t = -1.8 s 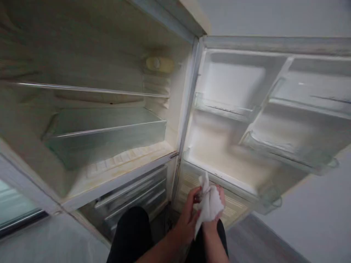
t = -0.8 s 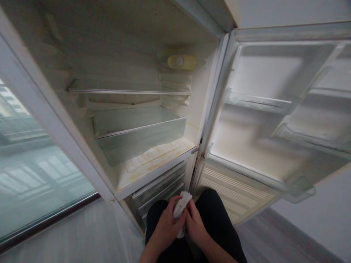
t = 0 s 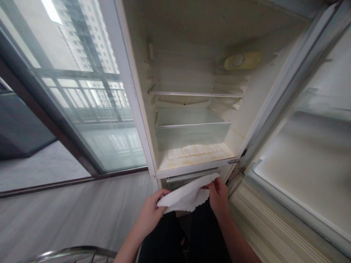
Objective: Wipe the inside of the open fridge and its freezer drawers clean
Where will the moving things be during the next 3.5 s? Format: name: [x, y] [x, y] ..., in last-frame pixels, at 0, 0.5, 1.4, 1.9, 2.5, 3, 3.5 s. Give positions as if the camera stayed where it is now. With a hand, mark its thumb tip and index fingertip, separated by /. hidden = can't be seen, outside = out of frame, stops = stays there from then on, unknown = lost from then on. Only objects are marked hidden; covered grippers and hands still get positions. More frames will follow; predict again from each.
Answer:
white cleaning wipe: [188, 194] [180, 162] [215, 156] [179, 165] [178, 168] [216, 165] [219, 165]
left hand: [165, 205]/[172, 198] [162, 176]/[149, 171] [157, 153]/[145, 150] [157, 154]/[145, 150] [157, 157]/[143, 152] stops
right hand: [208, 178]/[206, 179] [178, 159]/[183, 151] [213, 151]/[218, 146] [169, 174]/[173, 161] [174, 175]/[172, 172] [214, 166]/[217, 159] [216, 168]/[218, 160]

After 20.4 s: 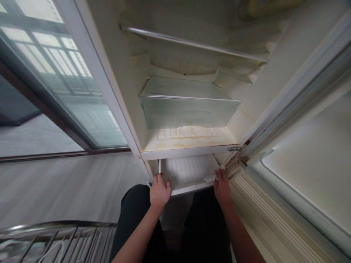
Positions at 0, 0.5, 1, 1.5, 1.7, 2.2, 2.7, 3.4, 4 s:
white cleaning wipe: [213, 177] [208, 160] [209, 159] [197, 163] [198, 163] [210, 162] [211, 161] [212, 160] [219, 164]
right hand: [218, 180]/[215, 170] [212, 160]/[207, 155] [214, 156]/[212, 149] [201, 155]/[197, 155] [204, 155]/[200, 153] [216, 158]/[213, 155] unknown

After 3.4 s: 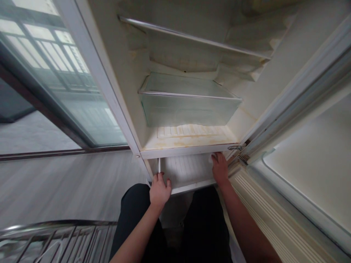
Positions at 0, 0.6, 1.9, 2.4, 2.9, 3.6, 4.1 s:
white cleaning wipe: [212, 159] [218, 163] hidden [200, 175] [192, 196] [184, 168] [179, 219]
white plastic freezer drawer: [188, 172] [189, 173] [188, 175] [188, 173] [187, 175] [186, 161] [187, 162]
left hand: [166, 179]/[164, 175] [166, 179]/[163, 175] [166, 180]/[164, 175] [166, 180]/[163, 175] [166, 192]/[159, 182] [175, 208]/[174, 199] [175, 209]/[176, 197]
right hand: [216, 163]/[211, 157] [220, 170]/[217, 165] unknown

